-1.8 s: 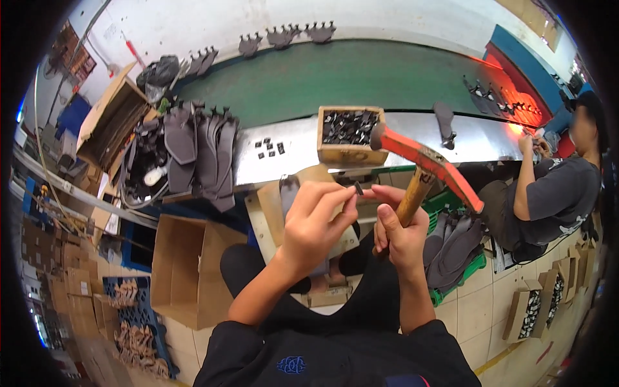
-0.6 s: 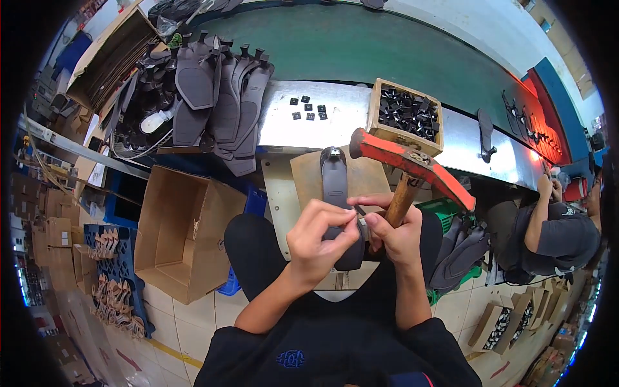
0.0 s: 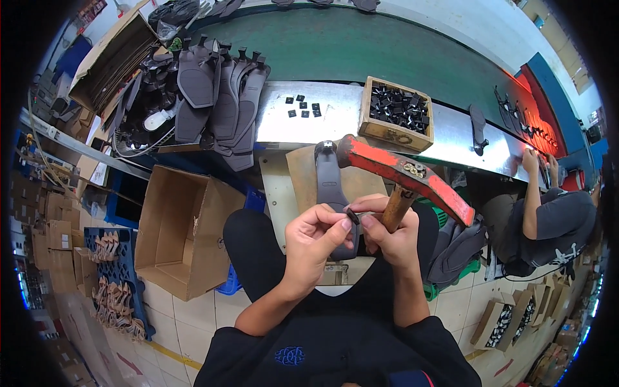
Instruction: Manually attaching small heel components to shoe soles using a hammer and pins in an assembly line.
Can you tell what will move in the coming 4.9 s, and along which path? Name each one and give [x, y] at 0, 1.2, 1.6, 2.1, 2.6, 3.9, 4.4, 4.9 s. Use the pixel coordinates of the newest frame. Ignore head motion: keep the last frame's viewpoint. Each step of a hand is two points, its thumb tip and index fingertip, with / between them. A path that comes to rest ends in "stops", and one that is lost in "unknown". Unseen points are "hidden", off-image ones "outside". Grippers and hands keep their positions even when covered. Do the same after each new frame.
red-headed hammer with wooden handle: [401, 196] [337, 152] [335, 141] [354, 168] [389, 180] [347, 189] stops
gray heeled shoe sole: [331, 192] [341, 215] [341, 216] [341, 217] [344, 217] [324, 346] [359, 306] [165, 83]
small black heel tip: [353, 217] [325, 163] [327, 157] [328, 160] [331, 159] [358, 301] [420, 266] hidden
left hand: [346, 224]/[346, 223] [329, 168]/[323, 157] [330, 167]/[328, 154] [330, 166]/[328, 154] [338, 188]/[298, 130] [351, 322]/[366, 321] [357, 309]/[376, 295] [153, 81]/[137, 66]
right hand: [361, 220]/[356, 208] [339, 165]/[333, 152] [342, 169]/[340, 153] [367, 208]/[368, 168] [380, 220]/[386, 181] [366, 313]/[352, 289] [416, 276]/[410, 257] [428, 225]/[419, 233]

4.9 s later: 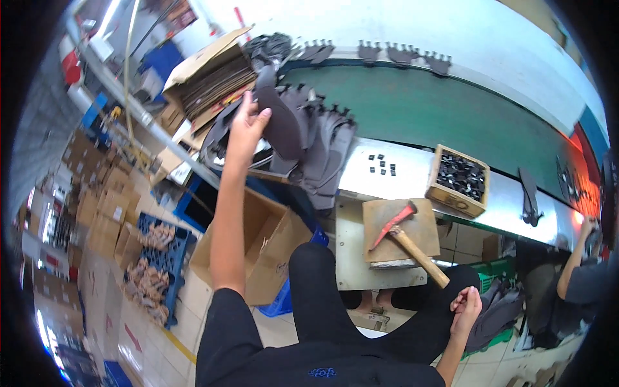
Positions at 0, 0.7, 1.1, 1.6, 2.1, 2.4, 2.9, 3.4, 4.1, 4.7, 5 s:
red-headed hammer with wooden handle: [404, 240] [404, 240] [404, 240] [423, 245] [483, 308] [479, 303] [492, 265] [465, 261] [452, 229] [451, 260] [451, 261]
gray heeled shoe sole: [531, 196] [543, 208] [471, 225] [385, 267] [403, 231] stops
small black heel tip: hidden hidden hidden hidden hidden hidden [461, 240] [427, 261] [402, 235] [416, 268] [416, 275]
left hand: [270, 112]/[254, 93] [325, 152]/[325, 135] [443, 252]/[466, 196] [391, 239]/[380, 208] [437, 178]/[440, 169] [443, 173]/[444, 168] [453, 236]/[456, 234] [420, 265]/[421, 254] [411, 235]/[417, 232] [420, 273]/[418, 294] [421, 282]/[412, 309]
right hand: [474, 287]/[464, 293] [542, 214]/[545, 214] [486, 244]/[486, 229] [432, 276]/[443, 268] [474, 301]/[468, 305] [475, 295]/[467, 301] [480, 261]/[481, 245] [433, 263]/[433, 254] [426, 233]/[428, 229] [419, 275]/[420, 262] [422, 277]/[420, 265]

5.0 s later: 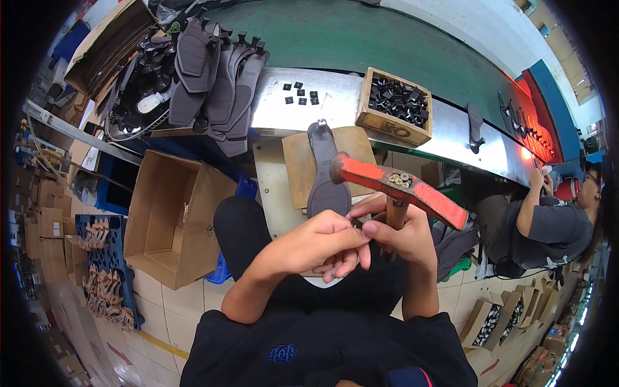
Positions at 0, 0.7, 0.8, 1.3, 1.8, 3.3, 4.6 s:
red-headed hammer with wooden handle: [398, 200] [400, 199] [399, 196] [391, 209] [384, 193] [340, 130] [372, 138]
gray heeled shoe sole: [327, 176] [327, 176] [327, 176] [327, 176] [327, 176] [334, 207] [333, 207]
small black heel tip: [357, 223] [350, 228] [340, 232] [345, 242] [343, 216] [330, 144] [328, 143]
left hand: [365, 232]/[360, 264] [352, 239]/[364, 278] [344, 240]/[355, 283] [341, 253]/[324, 289] [342, 218]/[329, 244] [330, 152]/[327, 137] [332, 153]/[331, 141]
right hand: [365, 226]/[359, 209] [359, 246]/[356, 218] [363, 237]/[357, 209] [355, 253]/[345, 238] [352, 217]/[351, 213] [338, 141]/[337, 131] [367, 154]/[362, 138]

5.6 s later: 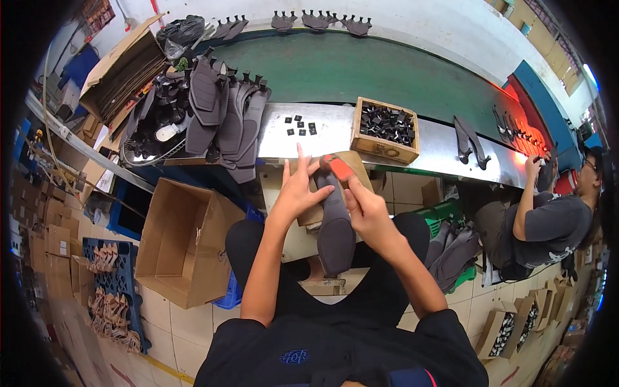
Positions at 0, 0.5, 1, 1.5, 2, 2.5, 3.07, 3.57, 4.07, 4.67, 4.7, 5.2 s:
red-headed hammer with wooden handle: [347, 182] [378, 154] [334, 196] [346, 197] [346, 197] [346, 197] [346, 197] [346, 197] [368, 219] [432, 221] [431, 220] [472, 184]
gray heeled shoe sole: [335, 223] [334, 228] [355, 354] outside [378, 347] [193, 94] hidden hidden hidden hidden hidden hidden
gray heeled shoe sole: [475, 143] [475, 143] [475, 143] [475, 143] [475, 143] [475, 143] [482, 141] [310, 279] [318, 231] [376, 198] stops
small black heel tip: [325, 170] [327, 175] [357, 306] [375, 363] [397, 283] hidden hidden hidden hidden hidden hidden hidden
left hand: [333, 191]/[297, 143] [326, 193]/[322, 174] [363, 326]/[367, 320] [378, 372]/[388, 372] [361, 358]/[366, 329] [173, 99]/[160, 81] [345, 183]/[331, 121] [296, 219]/[286, 191] [292, 165]/[295, 156] [368, 126]/[363, 120] [368, 125]/[363, 120] [385, 160]/[386, 155]
right hand: [358, 190]/[354, 165] [370, 175]/[372, 146] [338, 231]/[331, 203] [391, 365]/[360, 368] [427, 268]/[404, 258] [481, 170]/[485, 172] [485, 157]/[478, 148] [371, 207]/[377, 195] [356, 238]/[368, 221] [415, 220]/[410, 229] [414, 222]/[409, 231] [426, 191]/[420, 179]

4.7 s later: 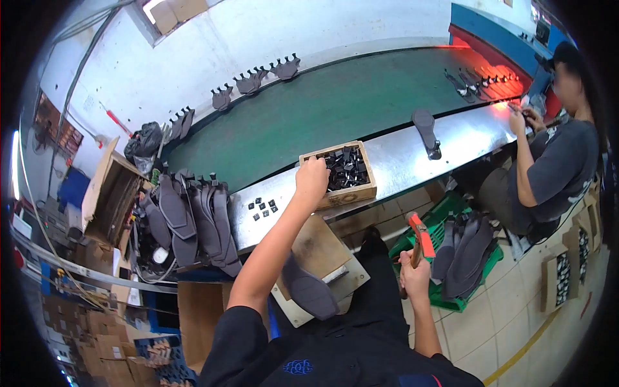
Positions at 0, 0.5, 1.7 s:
red-headed hammer with wooden handle: [418, 247] [414, 228] [294, 225]
gray heeled shoe sole: [304, 283] [304, 283] [324, 284]
small black heel tip: hidden [328, 234] [296, 240]
left hand: [329, 173]/[323, 170] [318, 237]/[321, 228] [302, 241]/[297, 235]
right hand: [406, 250]/[406, 260] [377, 244]/[371, 230] [299, 240]/[296, 232]

